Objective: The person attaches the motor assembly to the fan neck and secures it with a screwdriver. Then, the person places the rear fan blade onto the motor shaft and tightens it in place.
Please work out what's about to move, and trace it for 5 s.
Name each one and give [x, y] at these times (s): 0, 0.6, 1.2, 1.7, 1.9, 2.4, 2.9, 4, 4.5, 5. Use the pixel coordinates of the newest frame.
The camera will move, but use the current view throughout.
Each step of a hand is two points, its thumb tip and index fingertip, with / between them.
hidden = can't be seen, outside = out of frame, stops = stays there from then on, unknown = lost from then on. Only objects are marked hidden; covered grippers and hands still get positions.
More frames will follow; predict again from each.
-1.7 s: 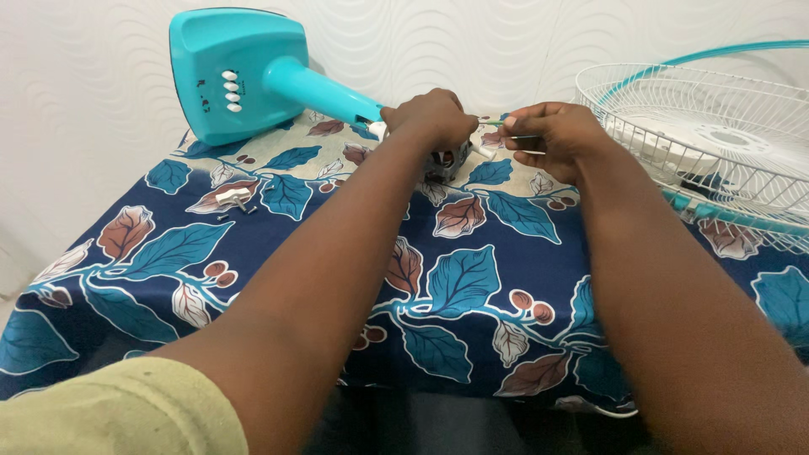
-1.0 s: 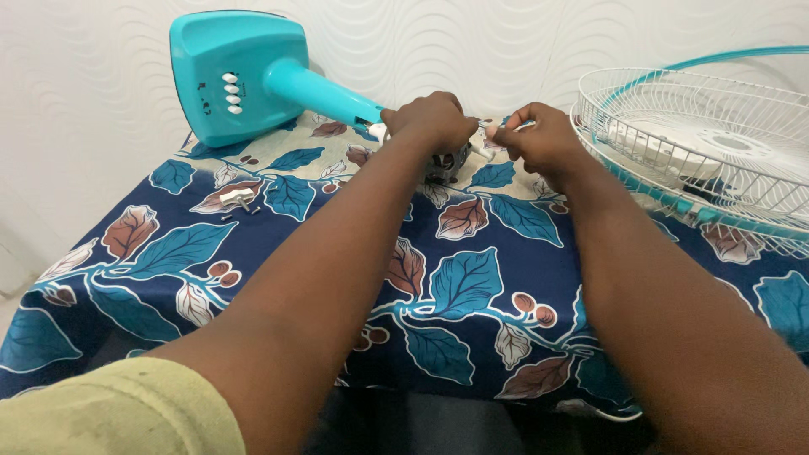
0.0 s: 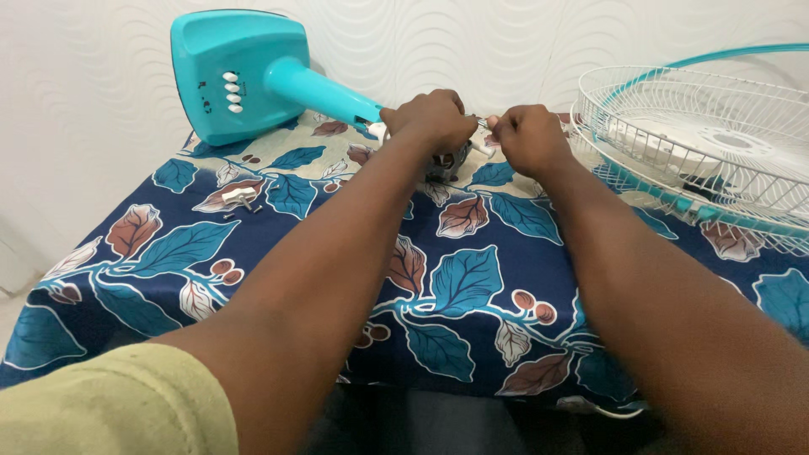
green-handled screwdriver: [487, 123] [485, 121] [491, 121] [508, 189] stops
round white vented motor cover: [660, 153] [660, 153] [660, 153] [660, 153] [660, 153] [660, 153] [660, 153] [660, 153] [660, 153] [665, 171]
left hand: [473, 125]/[458, 118] [480, 127]/[460, 117] [475, 128]/[458, 119] [474, 123]/[453, 111] [475, 121]/[452, 109] [514, 100]/[499, 89] [661, 125]/[642, 127] [626, 126]/[609, 132] [631, 128]/[622, 130] [619, 146]/[616, 152]
right hand: [488, 119]/[497, 133] [489, 126]/[495, 141] [495, 126]/[508, 137] [495, 150]/[515, 160] [496, 144]/[513, 155] [503, 139]/[513, 146] [499, 140]/[507, 131] [510, 160]/[514, 151] [682, 92]/[696, 101] [665, 174]/[708, 176]

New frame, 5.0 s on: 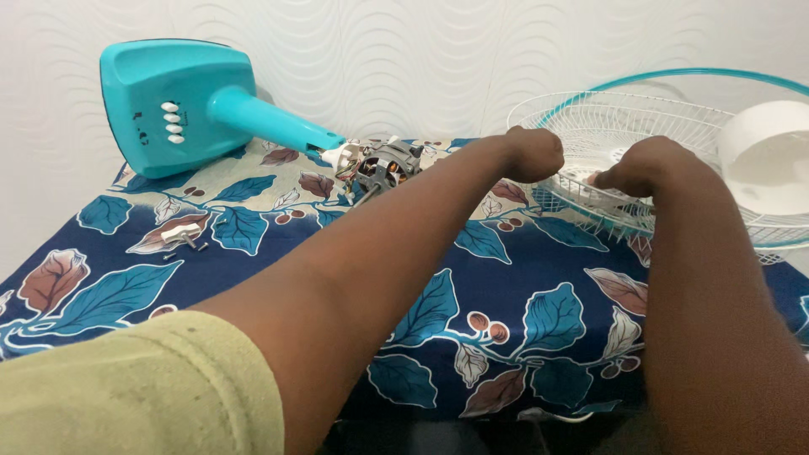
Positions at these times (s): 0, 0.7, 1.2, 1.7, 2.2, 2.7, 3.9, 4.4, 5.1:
round white vented motor cover: [594, 181] [584, 104] [465, 131] [441, 138] [428, 141] [431, 165] [394, 200] [392, 203] [381, 192]
teal fan stand with motor: [252, 115] [252, 115] [252, 115] [252, 115] [245, 115] [272, 115] stops
left hand: [554, 159]/[552, 164] [544, 110]/[535, 88] [430, 133]/[425, 123] [340, 129]/[330, 136] [346, 142]/[315, 152] [385, 154]/[367, 151] [372, 139]/[362, 154] [353, 134]/[358, 152] [367, 170]/[362, 159]
right hand: [595, 184]/[632, 184] [597, 84]/[620, 69] [482, 127]/[496, 124] [462, 144]/[469, 134] [468, 145]/[463, 134] [468, 148]/[472, 135] [441, 193]/[434, 180] [415, 211]/[420, 210] [444, 178]/[458, 157]

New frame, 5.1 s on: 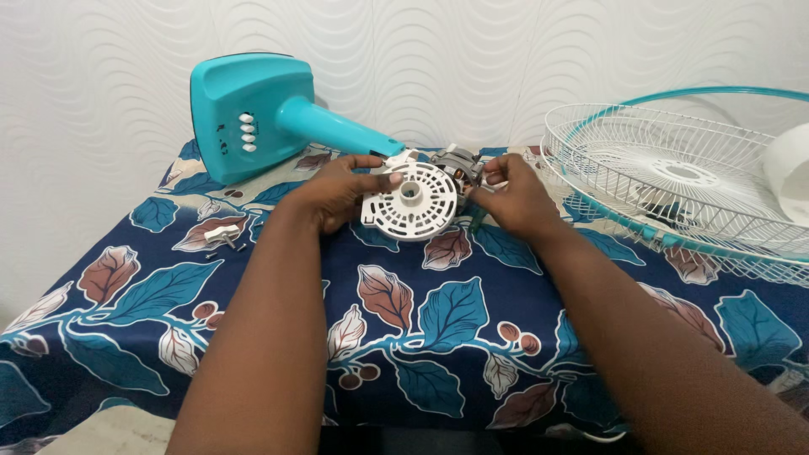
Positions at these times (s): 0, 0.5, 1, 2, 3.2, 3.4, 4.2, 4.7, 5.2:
round white vented motor cover: [412, 200] [408, 200] [429, 164] [455, 152] [458, 147] [458, 145] [458, 152] stops
left hand: [399, 177]/[392, 167] [398, 165]/[394, 162] [406, 133]/[402, 131] [432, 107]/[419, 116] [460, 157]/[447, 128] [460, 154]/[448, 126] [457, 164]/[446, 134] stops
right hand: [473, 187]/[487, 167] [459, 193]/[470, 182] [471, 175]/[471, 172] [483, 167]/[474, 178] [503, 137]/[484, 170] [502, 137]/[481, 168] [496, 142]/[475, 169] [493, 144]/[476, 176] [487, 147]/[471, 173]

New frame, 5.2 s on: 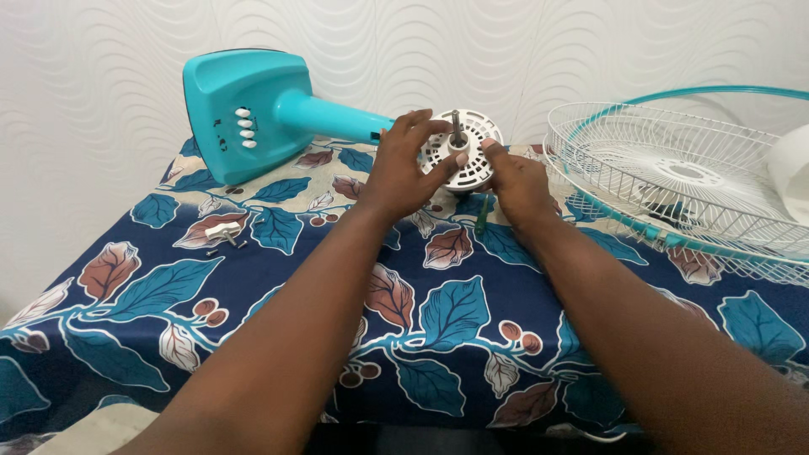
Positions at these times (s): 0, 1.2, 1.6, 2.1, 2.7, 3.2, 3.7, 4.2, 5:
left hand: [462, 160]/[447, 127] [398, 171]/[391, 169] [467, 154]/[458, 151] [473, 149]/[469, 148] [479, 150]/[476, 150] [479, 149]/[478, 148] [477, 149]/[472, 147] [476, 156]/[469, 139] [479, 145]/[472, 131]
right hand: [488, 143]/[473, 170] [481, 142]/[470, 176] [486, 144]/[472, 170] [488, 153]/[474, 164] [494, 150]/[475, 162] [493, 149]/[477, 160] [494, 149]/[476, 156] [495, 148]/[476, 157] [496, 144]/[476, 150]

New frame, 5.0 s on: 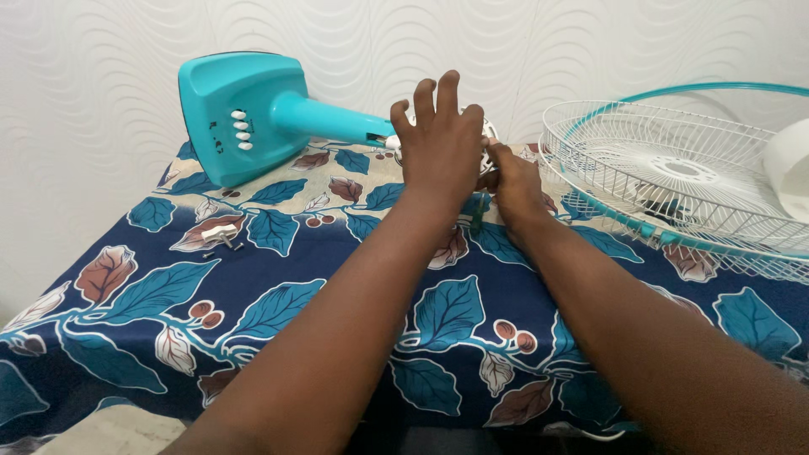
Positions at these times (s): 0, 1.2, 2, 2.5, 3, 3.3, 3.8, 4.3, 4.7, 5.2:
round white vented motor cover: [460, 145] [449, 149] [447, 155] [458, 131] [454, 134] [451, 133] [449, 131] [451, 132] [455, 140] [456, 142]
left hand: [477, 145]/[469, 130] [491, 188]/[482, 176] [460, 215]/[456, 207] [458, 146]/[448, 143] [457, 137]/[440, 135] [449, 136]/[436, 129] [444, 134]/[430, 130] [452, 134]/[437, 128] [465, 112]/[466, 111] [464, 118]/[471, 115]
right hand: [494, 144]/[474, 149] [477, 148]/[480, 178] [493, 136]/[473, 169] [482, 166]/[470, 166] [460, 176]/[465, 170] [455, 169]/[490, 114] [456, 170]/[479, 112] [456, 171]/[475, 122] stops

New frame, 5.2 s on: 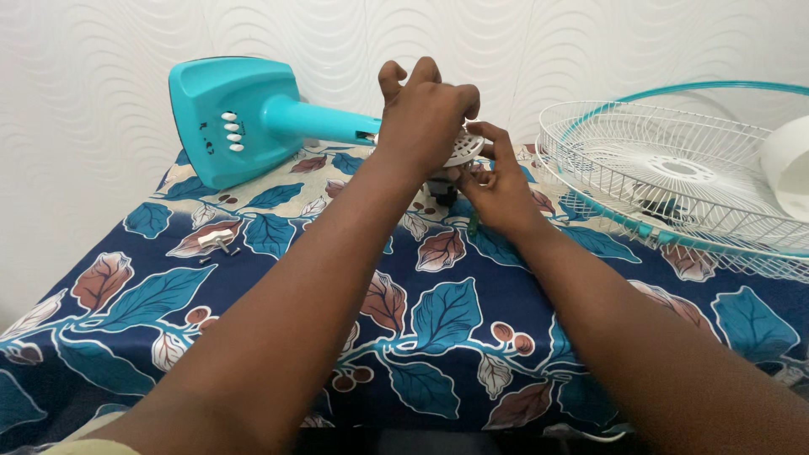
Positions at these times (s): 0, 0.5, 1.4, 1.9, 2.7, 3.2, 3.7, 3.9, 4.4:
left hand: [460, 120]/[467, 117] [458, 116]/[468, 125] [452, 124]/[465, 121] [464, 148]/[467, 121] [457, 140]/[448, 90] [452, 134]/[448, 104] [448, 113]/[447, 104] [450, 110]/[449, 104] [451, 109]/[448, 110]
right hand: [453, 174]/[472, 126] [450, 173]/[473, 126] [450, 172]/[475, 126] [453, 175]/[477, 124] [452, 173]/[480, 123] [459, 174]/[482, 123] [456, 172]/[480, 122] [456, 172]/[479, 121] [466, 135]/[469, 128]

